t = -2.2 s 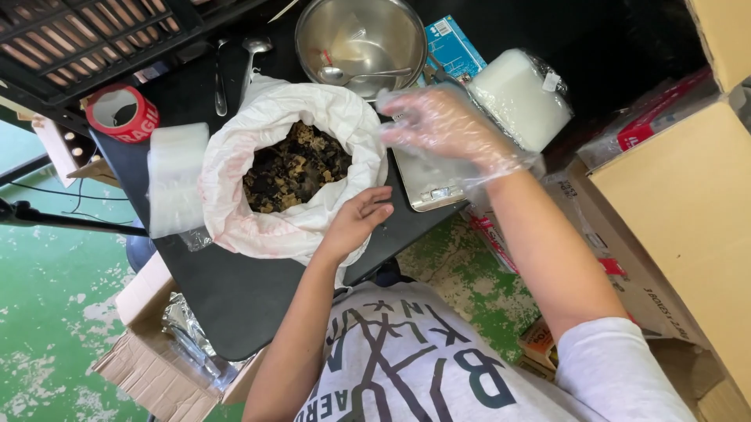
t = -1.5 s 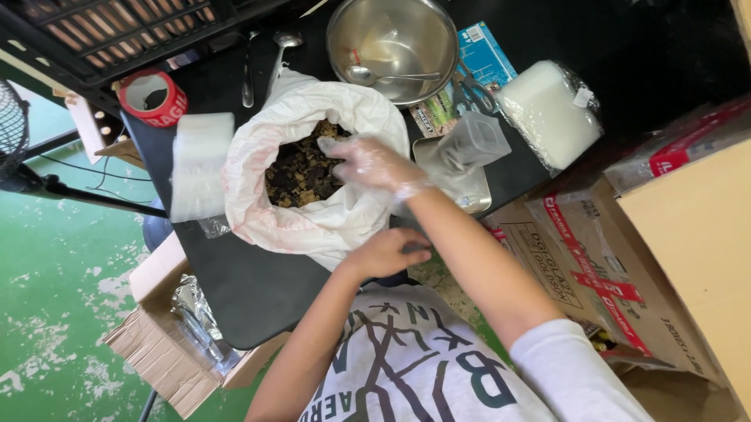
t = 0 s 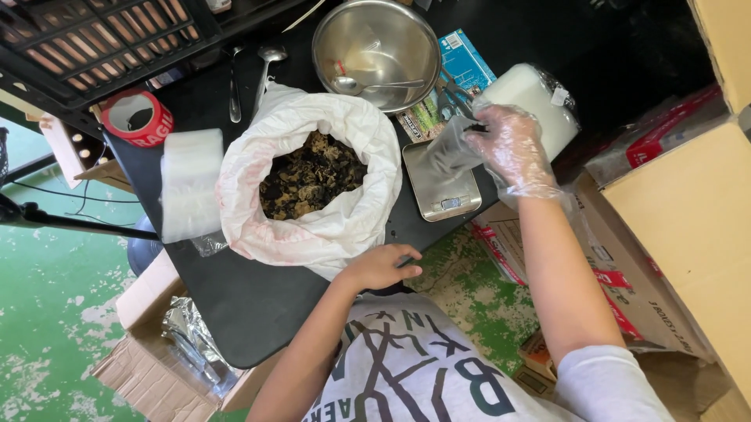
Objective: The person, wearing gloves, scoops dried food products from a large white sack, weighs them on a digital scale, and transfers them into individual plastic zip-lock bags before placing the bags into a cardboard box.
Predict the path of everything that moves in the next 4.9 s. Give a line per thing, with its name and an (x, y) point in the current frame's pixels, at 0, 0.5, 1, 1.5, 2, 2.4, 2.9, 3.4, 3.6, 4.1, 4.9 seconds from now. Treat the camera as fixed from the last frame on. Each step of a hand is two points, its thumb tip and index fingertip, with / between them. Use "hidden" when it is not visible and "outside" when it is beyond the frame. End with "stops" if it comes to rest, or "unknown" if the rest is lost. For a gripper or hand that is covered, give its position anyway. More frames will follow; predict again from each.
left hand: (420, 269)/(420, 260) (416, 268)/(416, 261) (414, 253)/(414, 242) (411, 256)/(411, 244) (406, 257)/(407, 245) (411, 256)/(411, 245) (414, 255)/(414, 244) (339, 252)/(323, 227) (336, 244)/(324, 221) (276, 241)/(255, 223) (339, 251)/(331, 234)
right hand: (469, 137)/(475, 116) (505, 118)/(510, 106) (494, 123)/(492, 119) (473, 151)/(475, 150) (468, 148)/(471, 144) (471, 144)/(481, 143) (414, 153)/(419, 152) (294, 209)/(298, 197) (294, 191)/(293, 177) (274, 245)/(267, 220) (302, 192)/(305, 189)

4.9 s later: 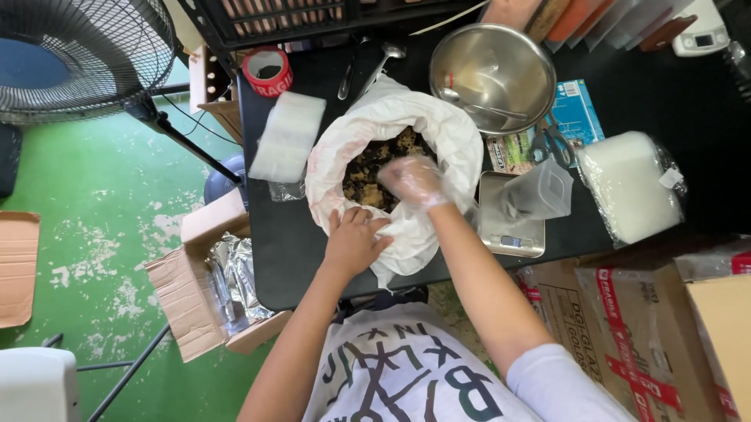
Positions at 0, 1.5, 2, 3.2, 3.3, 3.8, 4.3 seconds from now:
dried brown mushroom pieces: hidden hidden hidden (421, 175) (445, 173) (608, 183) (612, 196)
right hand: (377, 175)/(381, 175) (347, 189)/(355, 172) (346, 193)/(347, 178) (406, 181)/(415, 159) (433, 183)/(451, 162) (564, 180)/(588, 175) (611, 205)/(629, 177)

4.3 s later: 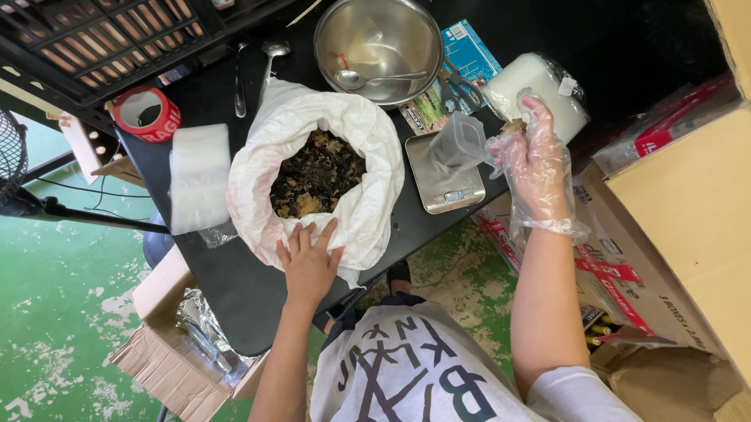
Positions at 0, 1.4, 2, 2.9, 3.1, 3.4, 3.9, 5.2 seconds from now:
dried tan mushroom piece: hidden hidden hidden (324, 178) (315, 190) (323, 173) (328, 169) (468, 133)
left hand: (339, 249)/(334, 221) (340, 247)/(334, 219) (340, 248)/(332, 234) (340, 245)/(323, 216) (310, 194)/(293, 176) (309, 186)/(299, 178) (310, 172)/(297, 165) (306, 196)/(304, 194)
right hand: (515, 137)/(522, 105) (403, 149)/(395, 134) (288, 197)/(293, 192) (322, 168)/(306, 156) (320, 186)/(304, 179) (317, 182)/(319, 162) (319, 171)/(322, 167) (306, 212)/(303, 195)

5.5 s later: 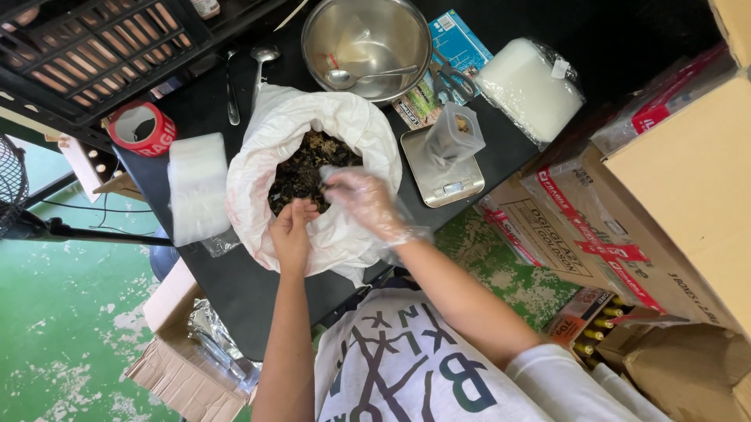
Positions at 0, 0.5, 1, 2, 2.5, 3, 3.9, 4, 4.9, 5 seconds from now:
clear zip-lock bag: (453, 136) (453, 136) (453, 136) (427, 231) (404, 250) (408, 248) (633, 172) (690, 165) hidden hidden
left hand: (296, 200)/(310, 202) (307, 202)/(317, 204) (309, 205)/(317, 206) (428, 248)/(397, 167) (391, 215)/(398, 236) (406, 205)/(408, 231) (621, 134)/(631, 131) (673, 130)/(696, 116) (421, 178)/(409, 147) (365, 201)/(352, 176)
right hand: (318, 197)/(315, 183) (457, 131)/(461, 124) (492, 108)/(488, 107) (450, 208)/(456, 207) (398, 227)/(393, 169) (414, 210)/(406, 207) (740, 168)/(739, 161) outside (417, 169)/(406, 164) (353, 203)/(342, 200)

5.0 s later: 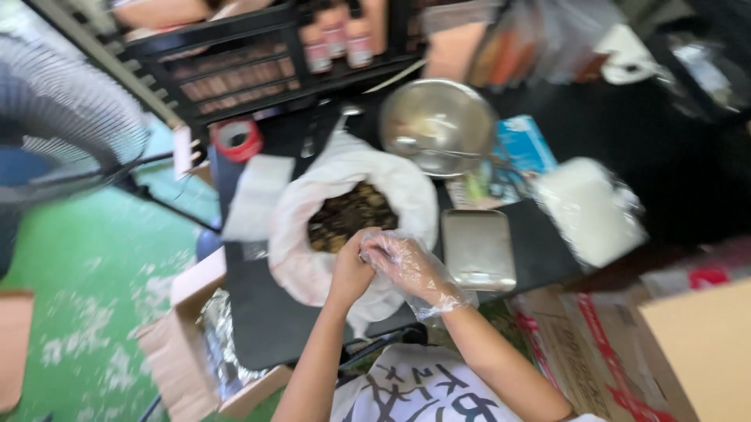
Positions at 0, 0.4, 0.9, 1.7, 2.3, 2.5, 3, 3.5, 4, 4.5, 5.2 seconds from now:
clear zip-lock bag: hidden hidden hidden hidden (270, 182) (262, 179) (262, 190) (297, 183) (299, 201) (322, 247) (295, 244)
left hand: (387, 253)/(384, 227) (236, 239)/(236, 233) (265, 218)/(270, 204) (270, 220)/(269, 215) (263, 212)/(262, 215) (260, 204)/(263, 204) (265, 232)/(267, 234) (312, 232)/(312, 230) (333, 220)/(326, 218) (282, 256)/(280, 248) (253, 250)/(244, 241)
right hand: (373, 250)/(365, 245) (271, 256)/(265, 248) (273, 254)/(270, 245) (269, 263)/(268, 254) (270, 257)/(270, 248) (278, 252)/(272, 243) (282, 225)/(296, 241) (347, 230)/(350, 230) (331, 226)/(327, 222) (347, 247)/(341, 248) (312, 265)/(304, 230)

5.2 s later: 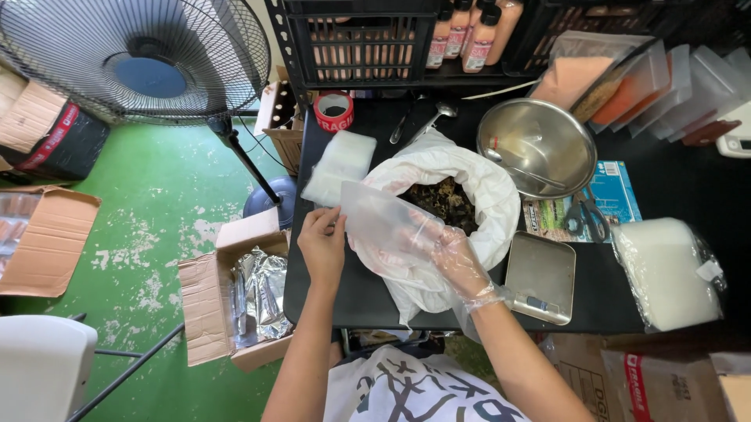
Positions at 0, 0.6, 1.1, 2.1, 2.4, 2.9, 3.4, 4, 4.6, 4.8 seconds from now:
clear zip-lock bag: (387, 220) (403, 231) (404, 236) (360, 263) (349, 244) (399, 236) (399, 245) (395, 304) (396, 315) (394, 313)
clump of dried black and tan mushrooms: hidden hidden hidden hidden (456, 200) (435, 211) (409, 231) (400, 264) hidden hidden
left hand: (342, 217)/(336, 207) (362, 214)/(357, 206) (358, 218)/(364, 219) (385, 237)/(369, 232) (372, 247)/(340, 209) (418, 270)/(394, 196) (409, 273)/(393, 207) (404, 301)/(404, 247) (401, 309)/(413, 266) (410, 303)/(417, 267)
right hand: (408, 242)/(405, 209) (427, 253)/(424, 211) (433, 246)/(428, 228) (445, 225)/(440, 202) (444, 216)/(446, 186) (429, 241)/(432, 188) (413, 245)/(413, 219) (407, 281)/(393, 253) (424, 276)/(421, 271) (418, 276)/(407, 285)

